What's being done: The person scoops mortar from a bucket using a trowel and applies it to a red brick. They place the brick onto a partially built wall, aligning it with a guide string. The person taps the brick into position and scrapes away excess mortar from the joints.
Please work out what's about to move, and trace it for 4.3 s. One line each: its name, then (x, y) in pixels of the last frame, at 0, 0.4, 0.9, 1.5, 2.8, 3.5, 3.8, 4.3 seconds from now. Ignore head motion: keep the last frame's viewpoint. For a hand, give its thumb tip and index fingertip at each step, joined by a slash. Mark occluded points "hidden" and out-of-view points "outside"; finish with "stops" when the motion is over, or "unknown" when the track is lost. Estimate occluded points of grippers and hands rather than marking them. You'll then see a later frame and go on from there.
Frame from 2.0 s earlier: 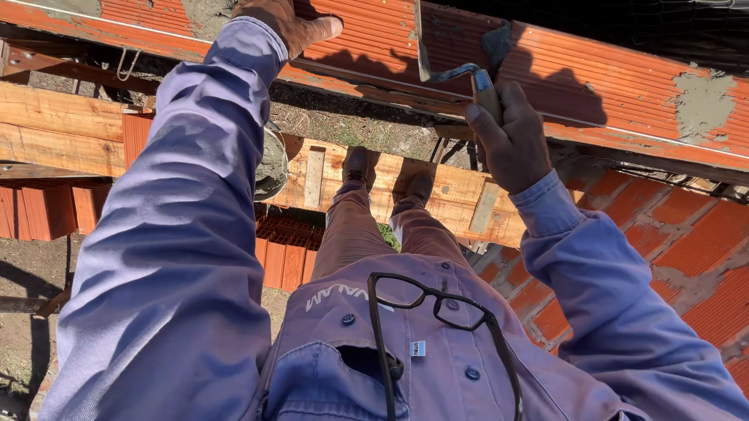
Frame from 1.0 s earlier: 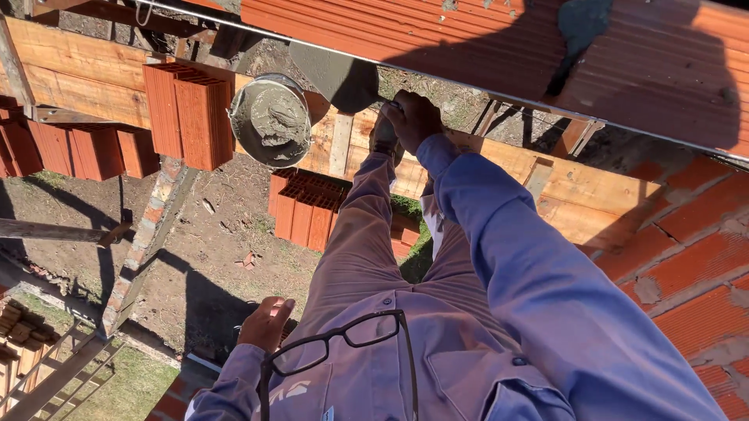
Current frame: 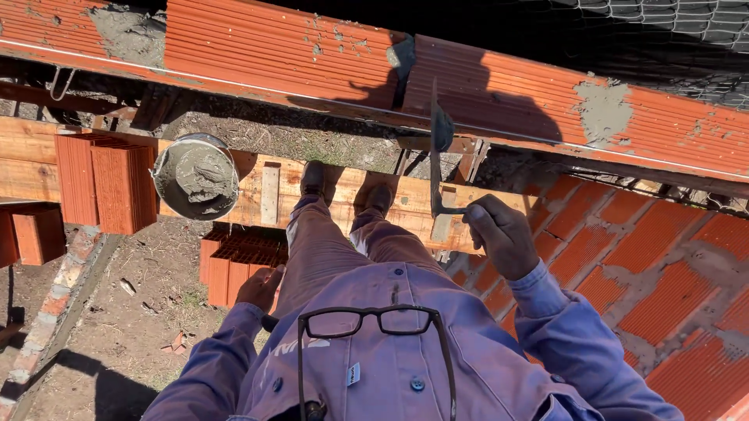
metal trowel with wooden handle: (437, 170) (461, 105) (393, 88) (563, 115) (351, 193) (256, 117) (303, 127) (390, 144)
left hand: (282, 267)/(273, 273) (283, 267)/(276, 276) (289, 252)/(284, 261) (280, 267)/(277, 289) (257, 277)/(257, 288) (176, 311)/(186, 324) (187, 294)/(194, 308) (224, 277)/(222, 289)
right hand: (475, 204)/(467, 215) (471, 154)/(459, 178) (432, 112)/(449, 123) (589, 153)/(621, 157) (383, 213)/(392, 216) (288, 135)/(303, 144) (333, 146)/(345, 154) (415, 164)/(427, 171)

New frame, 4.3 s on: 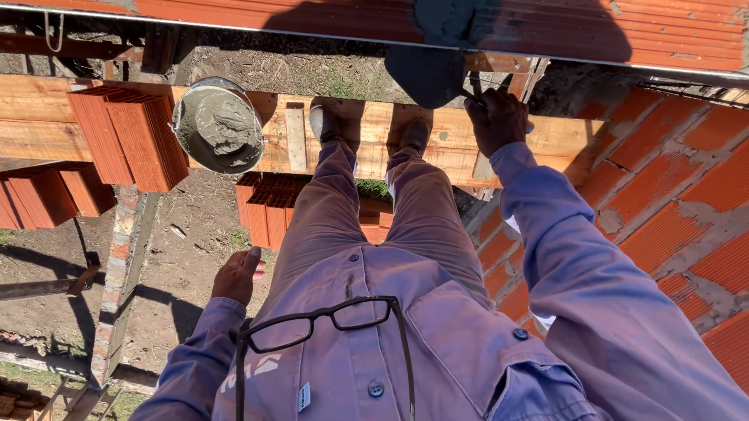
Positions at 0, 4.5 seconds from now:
metal trowel with wooden handle: (434, 77) outside
right hand: (467, 101)/(481, 109) outside

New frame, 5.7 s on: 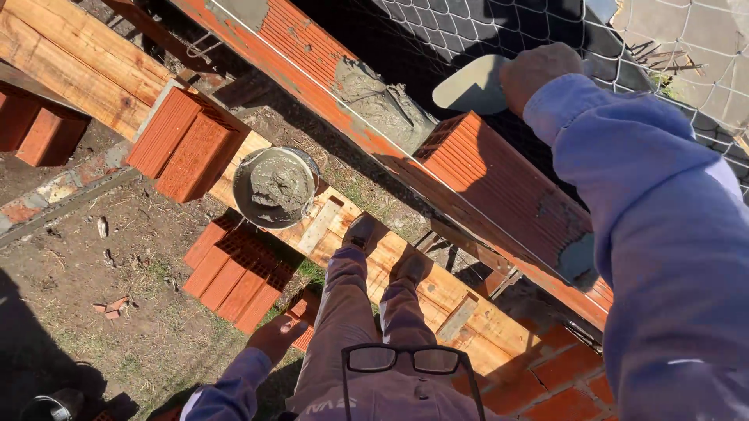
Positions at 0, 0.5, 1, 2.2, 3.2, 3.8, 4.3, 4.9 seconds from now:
metal trowel with wooden handle: (480, 87) (554, 186) (642, 304) (614, 283) (617, 358) (565, 311) (454, 291) (445, 223)
left hand: (306, 325)/(292, 322) (382, 276)/(378, 261) (537, 234)/(510, 225) (525, 220)/(487, 240) (326, 405)/(322, 399) (340, 362)/(328, 368) (344, 389)/(333, 395) outside

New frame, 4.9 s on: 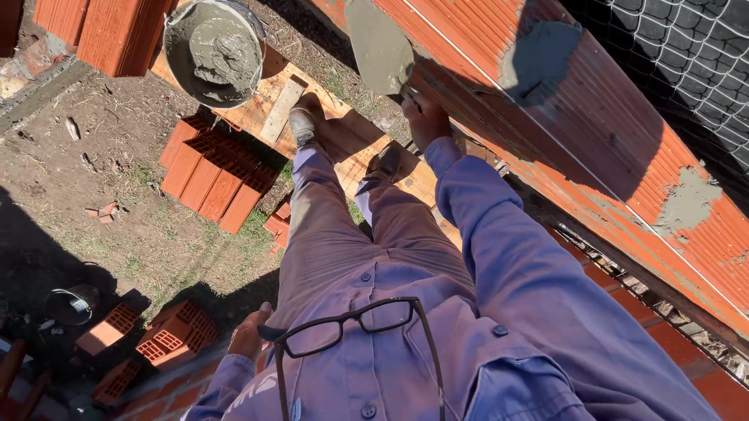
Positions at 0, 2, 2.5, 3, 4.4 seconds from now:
metal trowel with wooden handle: (384, 56) hidden hidden hidden outside
gray mortar bucket: (214, 51) (152, 23) (96, 11) outside outside
left hand: (265, 304)/(275, 314) (274, 15)/(255, 26) (173, 38)/(196, 56) (109, 78)/(122, 86) (154, 205)/(169, 193)

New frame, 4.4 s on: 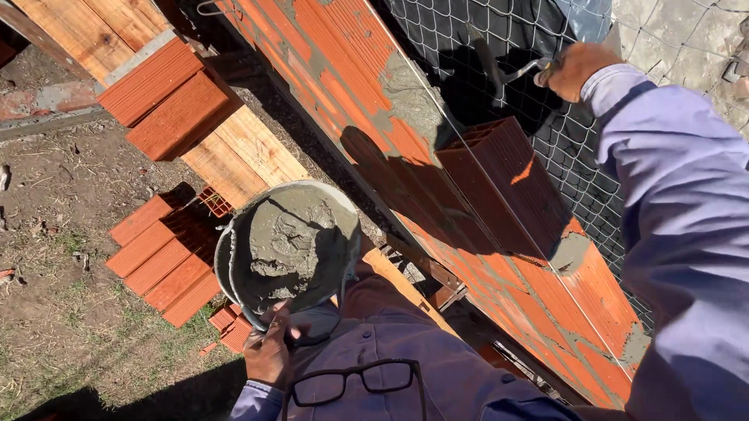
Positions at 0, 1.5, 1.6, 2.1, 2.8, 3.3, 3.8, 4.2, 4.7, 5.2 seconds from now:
metal trowel with wooden handle: (496, 72) outside (415, 75) (288, 187) (294, 231) (286, 230) (366, 125) (384, 56) (322, 167) (297, 214)
gray mortar bucket: (289, 254) (279, 218) (276, 217) (283, 208) (288, 205) (290, 196) (287, 197) (285, 192) (268, 179) (269, 201)
left hand: (281, 309)/(289, 298) (273, 293)/(275, 290) (272, 293)/(275, 289) (277, 294)/(280, 288) (274, 285)/(272, 280) (272, 279)/(275, 273) (278, 274)/(281, 267) (267, 267)/(268, 260) (257, 234)/(261, 234) (262, 287)/(262, 281)
right hand: (536, 76)/(558, 72) (503, 121)/(504, 108) (459, 158)/(477, 170) (325, 236)/(327, 223) (314, 253)/(323, 249) (321, 254)/(327, 269) (406, 164)/(403, 174) (389, 103)/(393, 93) (360, 206)/(371, 202) (318, 243)/(333, 240)

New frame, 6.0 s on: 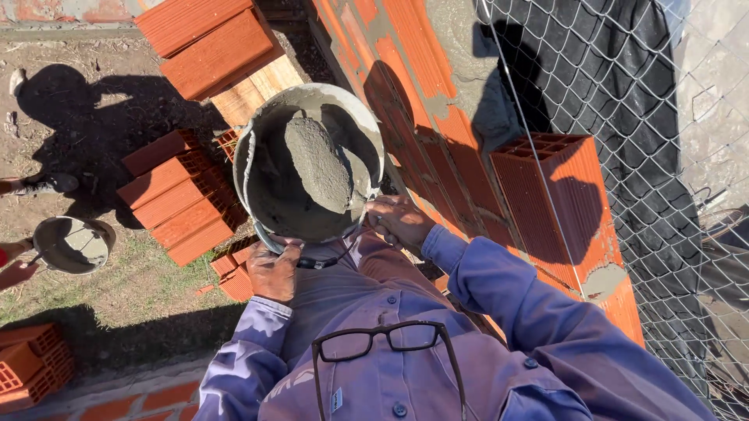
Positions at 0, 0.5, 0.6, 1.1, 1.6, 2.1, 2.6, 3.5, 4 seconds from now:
metal trowel with wooden handle: (332, 173) (459, 4) outside (430, 111) (347, 165) (318, 222) (357, 143) (420, 10) (349, 168)
gray mortar bucket: (309, 166) (297, 166) (294, 163) (291, 163) (311, 178) (319, 178) (307, 175) (279, 151) (317, 158)
left hand: (294, 248)/(294, 242) (281, 242)/(279, 235) (281, 246)/(283, 242) (279, 241)/(278, 236) (283, 255)/(281, 250) (303, 266)/(304, 259) (296, 257)/(296, 248) (267, 228)/(271, 229) (294, 221)/(294, 227)
right hand: (364, 204)/(371, 221) (451, 54)/(449, 71) (452, 32)/(451, 36) (417, 153)/(425, 140) (398, 207)/(393, 194) (343, 251)/(363, 256) (393, 188)/(398, 195) (399, 91)/(409, 73) (327, 212)/(331, 209)

